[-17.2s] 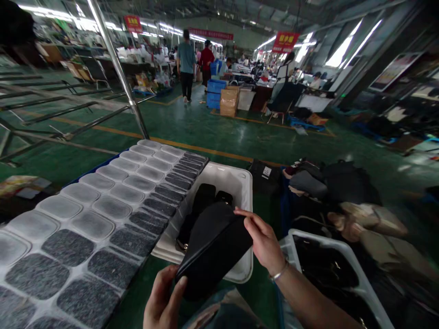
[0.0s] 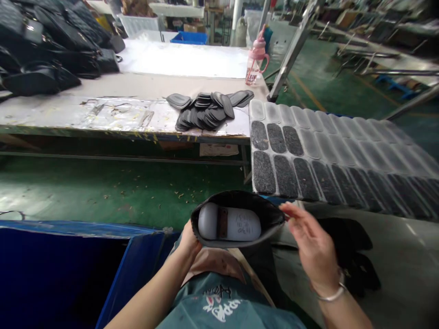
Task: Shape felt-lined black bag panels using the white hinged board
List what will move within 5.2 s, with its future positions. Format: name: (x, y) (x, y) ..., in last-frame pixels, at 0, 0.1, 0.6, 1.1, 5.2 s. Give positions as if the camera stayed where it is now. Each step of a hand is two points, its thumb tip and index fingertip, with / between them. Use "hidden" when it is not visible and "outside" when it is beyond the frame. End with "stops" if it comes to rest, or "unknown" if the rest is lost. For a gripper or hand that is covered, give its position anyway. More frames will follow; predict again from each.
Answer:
black felt-lined bag panel: (239, 218) (241, 217) (215, 221) (224, 221) (223, 228)
white hinged board: (229, 224) (231, 224) (236, 224) (242, 224) (221, 222)
left hand: (202, 212)/(203, 211) (203, 212)/(202, 211) (192, 210)/(192, 207) (192, 207)/(192, 205) (186, 220)/(180, 231)
right hand: (291, 221)/(286, 204) (280, 225)/(278, 203) (226, 226)/(209, 214) (267, 219)/(270, 231) unknown

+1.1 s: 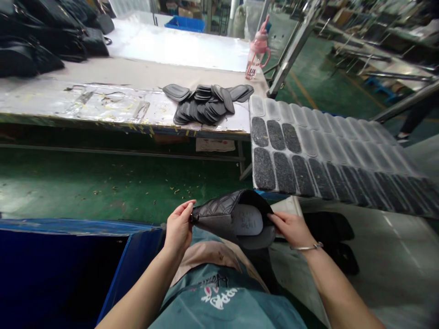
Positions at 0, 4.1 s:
white hinged board: (246, 220) (224, 218)
left hand: (197, 204)/(195, 201) (190, 217)/(183, 227)

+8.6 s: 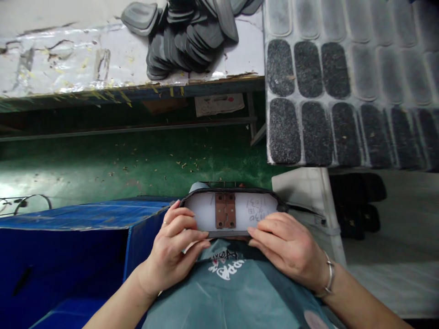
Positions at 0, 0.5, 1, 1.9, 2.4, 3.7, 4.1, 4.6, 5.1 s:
left hand: (199, 235)/(199, 237) (184, 213)/(175, 230) (183, 209)/(176, 227) (183, 219)/(176, 235) (184, 218)/(180, 225) (188, 205)/(188, 193) (211, 194)/(215, 183) (224, 193)/(225, 186) (227, 189)/(232, 186)
right hand: (259, 239)/(253, 231) (277, 208)/(289, 223) (278, 213)/(290, 229) (277, 214)/(286, 230) (276, 216)/(289, 232) (280, 204)/(282, 215) (263, 197)/(261, 183) (268, 192)/(263, 187) (284, 206)/(286, 218)

